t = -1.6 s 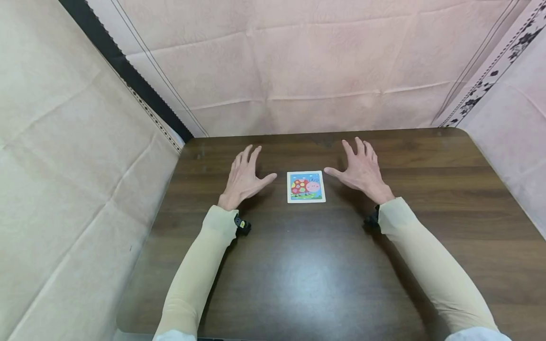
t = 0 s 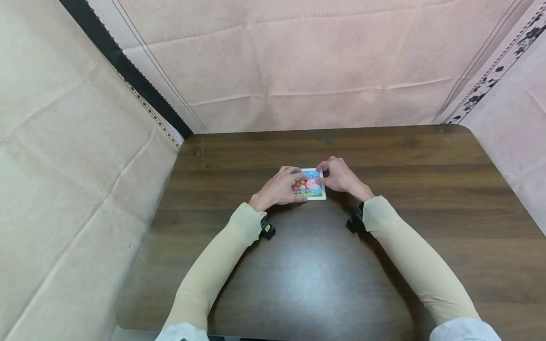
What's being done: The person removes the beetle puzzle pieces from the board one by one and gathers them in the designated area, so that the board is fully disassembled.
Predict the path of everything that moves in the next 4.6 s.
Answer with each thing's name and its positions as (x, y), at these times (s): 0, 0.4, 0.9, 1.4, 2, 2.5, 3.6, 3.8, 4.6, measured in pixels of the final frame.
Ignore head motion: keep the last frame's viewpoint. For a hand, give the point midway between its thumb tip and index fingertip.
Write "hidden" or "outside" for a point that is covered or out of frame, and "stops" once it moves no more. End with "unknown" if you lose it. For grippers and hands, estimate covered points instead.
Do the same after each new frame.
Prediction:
blue corner puzzle piece: (315, 174) (315, 175) (314, 174) (314, 173) (321, 170) (341, 170) (369, 170) stops
right hand: (315, 176) (314, 176) (315, 175) (316, 173) (322, 171) (342, 170) (371, 170) (373, 170) (368, 168)

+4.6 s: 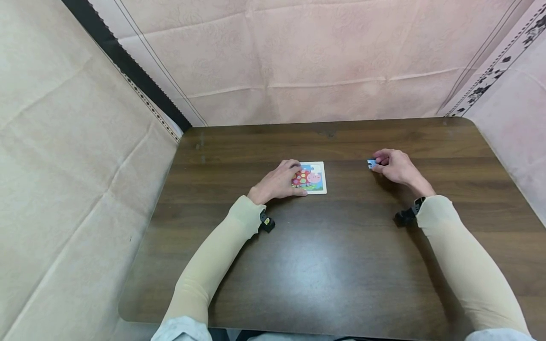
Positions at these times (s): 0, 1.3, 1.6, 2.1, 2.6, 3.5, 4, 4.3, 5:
pink puzzle piece: (316, 178) (316, 178) (315, 177) (315, 177) (316, 176) (317, 176) (319, 175) (327, 175) (359, 176)
right hand: (370, 163) (317, 177) (317, 178) (318, 177) (318, 176) (319, 178) (322, 177) (332, 177) (363, 180)

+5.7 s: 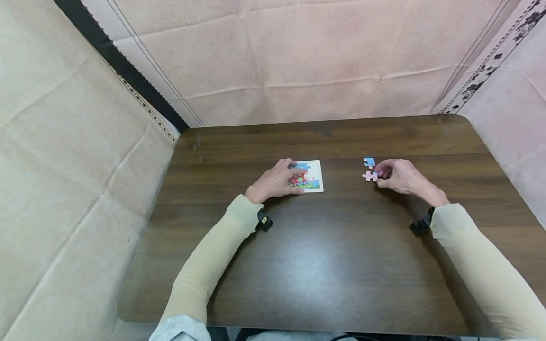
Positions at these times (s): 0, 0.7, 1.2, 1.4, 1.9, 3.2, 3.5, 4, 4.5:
right hand: (375, 179) (375, 177) (373, 173) (365, 171) (332, 174) (314, 184) stops

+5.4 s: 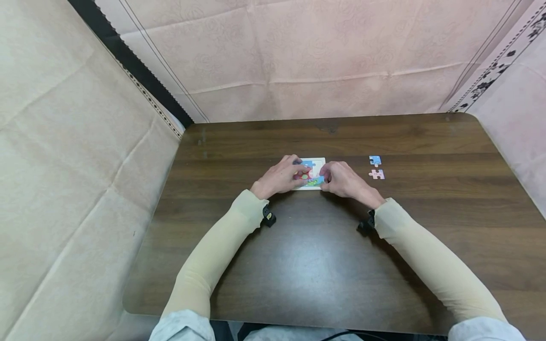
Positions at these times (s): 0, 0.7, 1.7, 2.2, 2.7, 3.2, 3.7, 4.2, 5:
blue and green corner puzzle piece: (319, 180) (338, 181) (377, 188) (384, 190) stops
right hand: (319, 181) (339, 182) (378, 191) (384, 191) (384, 192) (384, 192) (377, 182) (346, 175) (315, 165)

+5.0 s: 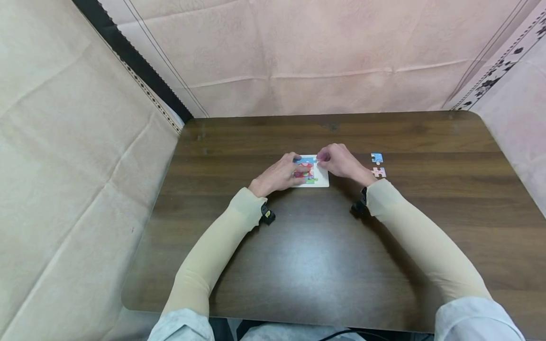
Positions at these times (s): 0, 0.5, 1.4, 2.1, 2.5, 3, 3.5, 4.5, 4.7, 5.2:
blue edge puzzle piece: (308, 160) (308, 160) (306, 158) (314, 156) (329, 154) (351, 153) (358, 156) stops
right hand: (317, 162) (313, 162) (311, 159) (319, 157) (334, 155) (355, 155) (362, 158) (365, 155) (364, 154) (347, 157)

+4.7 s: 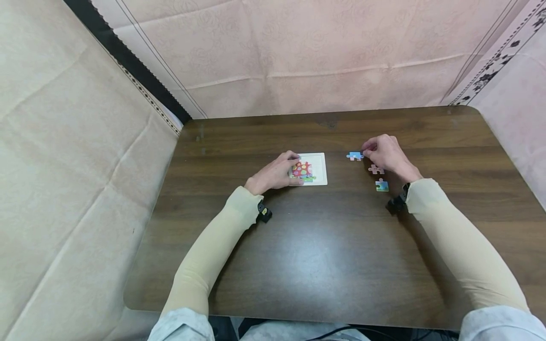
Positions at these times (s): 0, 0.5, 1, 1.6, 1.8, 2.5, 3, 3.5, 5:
red and yellow puzzle piece: (306, 169) (306, 169) (306, 169) (306, 169) (305, 169) (306, 168) (305, 167) (310, 167) (352, 167)
right hand: (361, 151) (344, 155) (318, 163) (307, 168) (307, 169) (307, 169) (307, 169) (312, 167) (354, 170)

